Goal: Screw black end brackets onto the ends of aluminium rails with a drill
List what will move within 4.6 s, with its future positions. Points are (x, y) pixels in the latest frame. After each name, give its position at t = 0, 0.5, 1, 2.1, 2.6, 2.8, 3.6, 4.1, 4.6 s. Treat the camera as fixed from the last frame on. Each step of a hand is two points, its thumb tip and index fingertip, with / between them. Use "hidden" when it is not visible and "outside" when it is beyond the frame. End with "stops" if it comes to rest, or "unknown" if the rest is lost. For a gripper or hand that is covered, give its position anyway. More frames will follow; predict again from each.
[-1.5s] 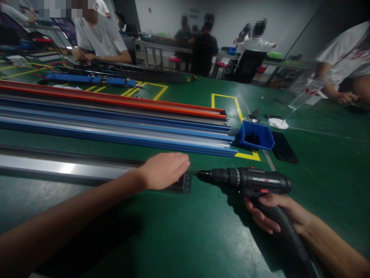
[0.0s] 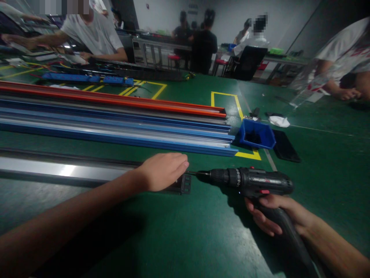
right hand: (262, 201)/(250, 208) (262, 199)/(250, 206) (262, 199)/(249, 206) (263, 198)/(249, 204) (263, 197)/(249, 204) (262, 195)/(248, 204) stops

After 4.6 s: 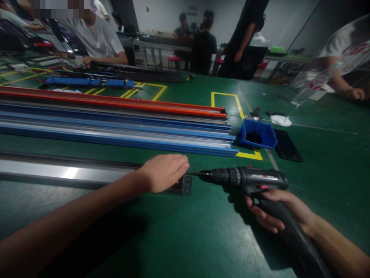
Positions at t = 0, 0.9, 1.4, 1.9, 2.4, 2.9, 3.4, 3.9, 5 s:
black cordless drill: (261, 189) (260, 188) (262, 189) (264, 192) (263, 192) (265, 193) (274, 202) (307, 230) (287, 236)
black aluminium rail with silver centre: (88, 174) (88, 174) (88, 174) (88, 174) (88, 174) (88, 174) (88, 174) (88, 174) (43, 172)
left hand: (189, 165)/(181, 172) (188, 164)/(182, 172) (188, 165)/(181, 172) (188, 164)/(182, 172) (188, 164)/(181, 172) (189, 164)/(182, 172) (189, 169)/(183, 176) (191, 174)/(182, 183) (95, 190)/(105, 163)
right hand: (261, 194)/(248, 202) (261, 193)/(248, 201) (261, 194)/(248, 202) (269, 206)/(245, 202) (265, 203)/(253, 210) (266, 203)/(255, 211) (274, 211)/(253, 214) (304, 250)/(272, 234) (310, 263)/(292, 227)

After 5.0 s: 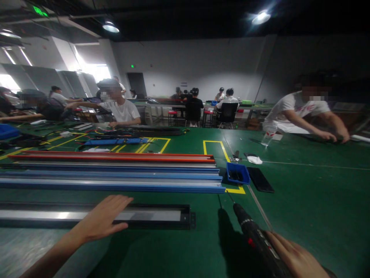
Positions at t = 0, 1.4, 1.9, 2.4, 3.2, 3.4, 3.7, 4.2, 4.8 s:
black cordless drill: (261, 246) hidden (272, 228) (272, 234) (275, 243) (274, 242) (271, 241) stops
black aluminium rail with silver centre: (78, 215) (78, 219) (98, 218) (103, 219) stops
left hand: (125, 223)/(132, 201) (131, 226)/(134, 208) (154, 229)/(152, 210) (166, 228)/(164, 210) outside/(190, 264) unknown

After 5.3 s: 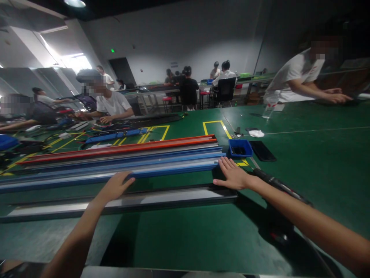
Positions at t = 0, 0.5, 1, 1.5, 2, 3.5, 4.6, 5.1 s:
blue aluminium rail: (110, 175) (116, 178) (118, 180) (118, 183) (119, 185) (142, 186) stops
blue aluminium rail: (114, 166) (114, 166) (114, 166) (114, 166) (114, 166) (124, 164) (131, 166) (135, 169)
left hand: (134, 179)/(133, 173) (132, 181)/(130, 178) (130, 180)/(130, 182) (129, 180)/(127, 183) (129, 180)/(123, 186) (135, 171)/(134, 167) (141, 170)/(139, 167) (140, 169)/(138, 170)
right hand: (213, 182)/(217, 161) (215, 183)/(218, 162) (215, 183)/(219, 165) (215, 183)/(219, 168) (219, 184)/(220, 173) (209, 156)/(208, 152) (211, 164)/(209, 155) (211, 166)/(209, 157)

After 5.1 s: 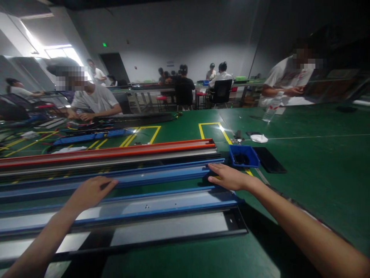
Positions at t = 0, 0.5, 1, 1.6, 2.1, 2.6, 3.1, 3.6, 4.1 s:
blue aluminium rail: (111, 181) (113, 186) stops
black aluminium rail: (108, 163) (108, 163) (108, 163) (108, 163) (108, 163) (113, 168) (109, 166) (105, 168) (102, 169)
right hand: (208, 179)/(205, 166) (211, 189)/(207, 169) (213, 188)/(208, 172) (213, 163)/(212, 165) (210, 165)/(211, 154) (210, 164)/(209, 158) (210, 161)/(209, 156) unknown

